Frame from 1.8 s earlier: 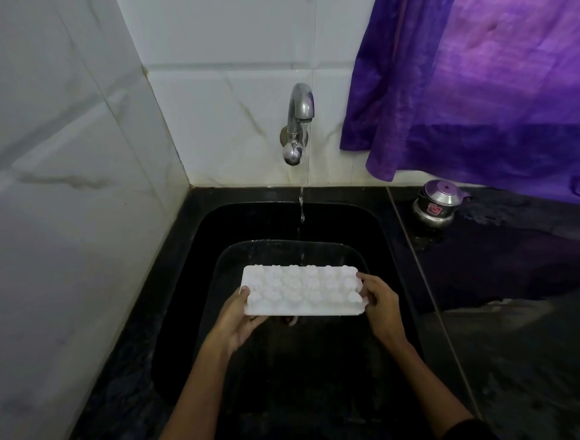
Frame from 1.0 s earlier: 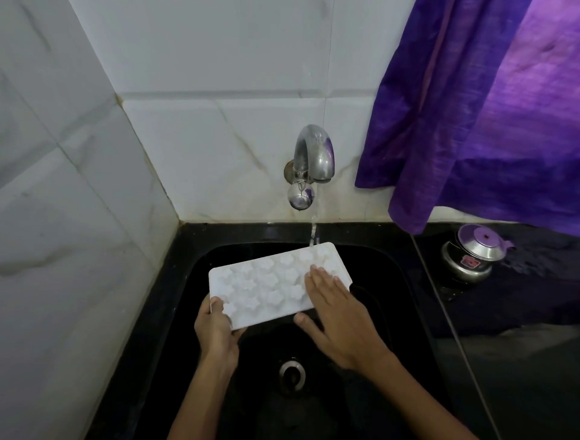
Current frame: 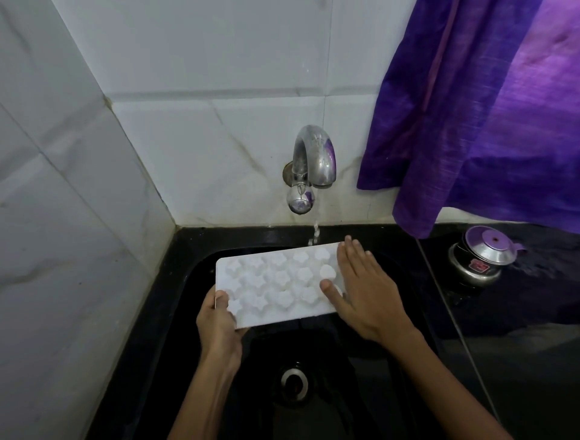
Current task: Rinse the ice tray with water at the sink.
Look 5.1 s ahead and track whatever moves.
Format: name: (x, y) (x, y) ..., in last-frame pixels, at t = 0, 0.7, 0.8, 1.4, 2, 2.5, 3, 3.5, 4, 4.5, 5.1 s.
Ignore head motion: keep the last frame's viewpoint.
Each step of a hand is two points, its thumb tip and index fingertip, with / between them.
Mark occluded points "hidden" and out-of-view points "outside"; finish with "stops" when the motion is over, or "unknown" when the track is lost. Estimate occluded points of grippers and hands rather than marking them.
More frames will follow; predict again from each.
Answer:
white plastic ice tray: (290, 284) (301, 281) (292, 278) (295, 274) (306, 273) (320, 266) (330, 269) (334, 275) (324, 268) (350, 270) (328, 268)
left hand: (226, 290)/(232, 278) (235, 287)/(244, 276) (228, 286)/(235, 274) (230, 282)/(237, 269) (237, 280)/(245, 268) (251, 271)/(261, 259) (261, 271)/(272, 262) (265, 277)/(271, 265) (257, 273)/(263, 260) (279, 267)/(288, 257) (260, 266)/(267, 254)
right hand: (326, 280)/(339, 239) (301, 294)/(311, 246) (298, 311)/(308, 258) (308, 294)/(317, 248) (315, 283)/(323, 242) (324, 273)/(328, 236) (305, 275)/(316, 238) (296, 278)/(305, 238) (285, 271)/(290, 234) (295, 287)/(287, 261) (355, 258)/(377, 227)

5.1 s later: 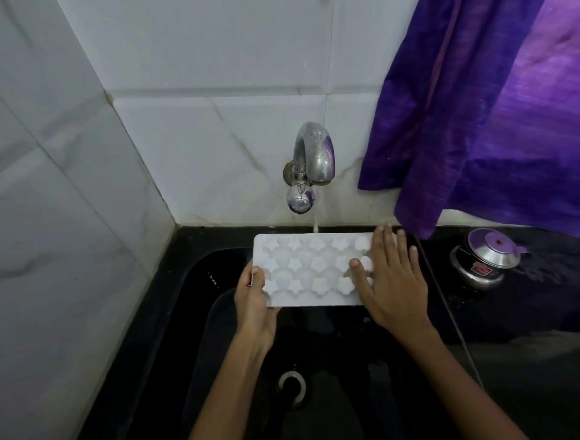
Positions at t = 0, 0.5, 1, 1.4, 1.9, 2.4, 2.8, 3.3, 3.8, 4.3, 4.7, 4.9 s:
white plastic ice tray: (328, 269) (261, 287) (292, 291) (306, 282) (310, 319) (311, 371) (314, 388) (303, 364) (275, 320) (264, 306) (259, 295) (257, 292)
left hand: (259, 266)/(267, 254) (197, 297)/(200, 284) (225, 292)/(228, 278) (239, 282)/(244, 276) (251, 323)/(259, 328) (234, 352)/(259, 363) (240, 392)/(256, 389) (228, 346)/(231, 351) (203, 314)/(209, 308) (197, 304)/(203, 297) (191, 296)/(199, 289) (190, 295)/(198, 287)
right hand: (355, 259)/(378, 228) (292, 266)/(299, 240) (359, 267)/(362, 254) (379, 269)/(374, 259) (375, 310)/(375, 302) (383, 367)/(388, 369) (384, 383)/(395, 399) (397, 358)/(392, 370) (315, 313)/(320, 283) (298, 294)/(307, 260) (294, 278)/(307, 251) (289, 279)/(307, 244)

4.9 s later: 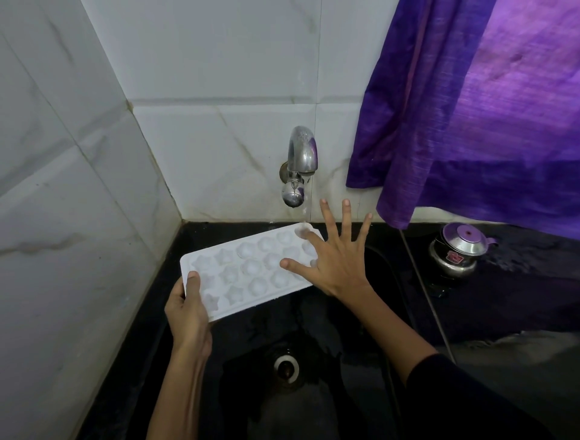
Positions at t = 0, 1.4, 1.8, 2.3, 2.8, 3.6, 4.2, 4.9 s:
white plastic ice tray: (254, 271) (257, 278) (259, 278) (260, 274) (262, 274) (260, 268) (275, 273) (286, 271)
left hand: (196, 271)/(203, 267) (196, 279)/(201, 273) (198, 278)/(203, 273) (200, 277)/(205, 272) (201, 277)/(206, 273) (197, 268)/(199, 265) (212, 272)/(215, 269) (224, 266)/(230, 265)
right hand: (281, 257)/(298, 232) (305, 260)/(308, 255) (307, 259)/(310, 259) (306, 257)/(316, 249) (310, 256)/(319, 254) (317, 275)/(321, 264) (327, 289)/(335, 275) (327, 285)/(341, 255)

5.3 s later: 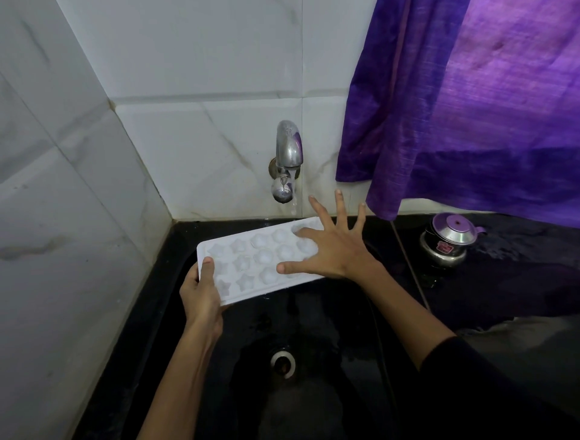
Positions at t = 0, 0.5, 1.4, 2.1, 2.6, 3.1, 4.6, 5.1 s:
right hand: (280, 267)/(291, 227) (275, 262)/(289, 230) (275, 265)/(295, 238) (281, 284)/(293, 241) (280, 290)/(301, 260) (279, 290)/(295, 252) (286, 266)/(300, 260) (296, 273)/(307, 263)

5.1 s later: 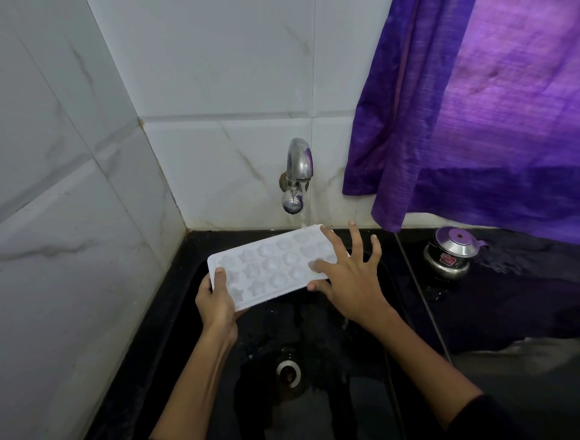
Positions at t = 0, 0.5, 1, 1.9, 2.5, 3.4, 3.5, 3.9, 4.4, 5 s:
white plastic ice tray: (280, 268) (287, 268) (305, 275) (301, 266) (294, 261) (291, 256) (292, 259) (283, 252) (293, 244) (297, 248)
left hand: (221, 267)/(223, 266) (227, 268)/(232, 266) (245, 268)/(249, 267) (242, 259)/(246, 256) (237, 255)/(241, 254) (233, 249)/(236, 249) (232, 250)/(236, 250) (227, 251)/(231, 249) (237, 242)/(241, 242) (240, 244)/(244, 242)
right hand: (305, 279)/(316, 271) (314, 286)/(322, 276) (314, 281)/(328, 260) (283, 264)/(300, 252) (293, 279)/(305, 240) (285, 283)/(296, 253) (287, 287)/(299, 254) (294, 276)/(301, 262) (305, 265)/(308, 255) (306, 276)/(313, 261)

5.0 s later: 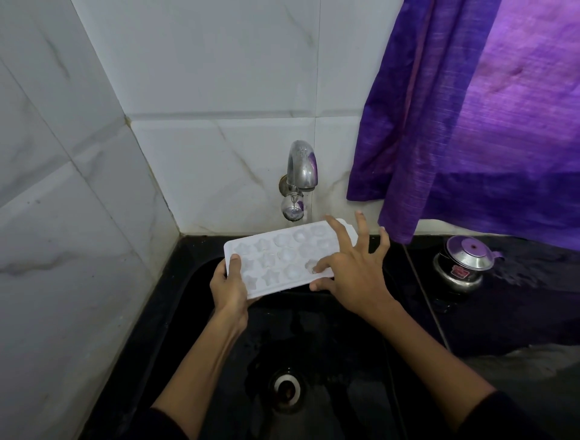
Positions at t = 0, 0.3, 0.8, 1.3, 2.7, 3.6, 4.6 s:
white plastic ice tray: (297, 259) (298, 261) (310, 267) (320, 275) (319, 276) (312, 267) (311, 265)
left hand: (235, 255)/(241, 252) (238, 255)/(243, 255) (250, 258)/(256, 257) (255, 264)/(259, 263) (252, 268)/(257, 266) (248, 261)/(255, 262) (249, 259)/(254, 259)
right hand: (307, 290)/(315, 274) (311, 296)/(318, 281) (316, 271)/(317, 271) (300, 255)/(303, 257) (292, 279)/(297, 274) (283, 300)/(295, 264) (289, 288)/(301, 278)

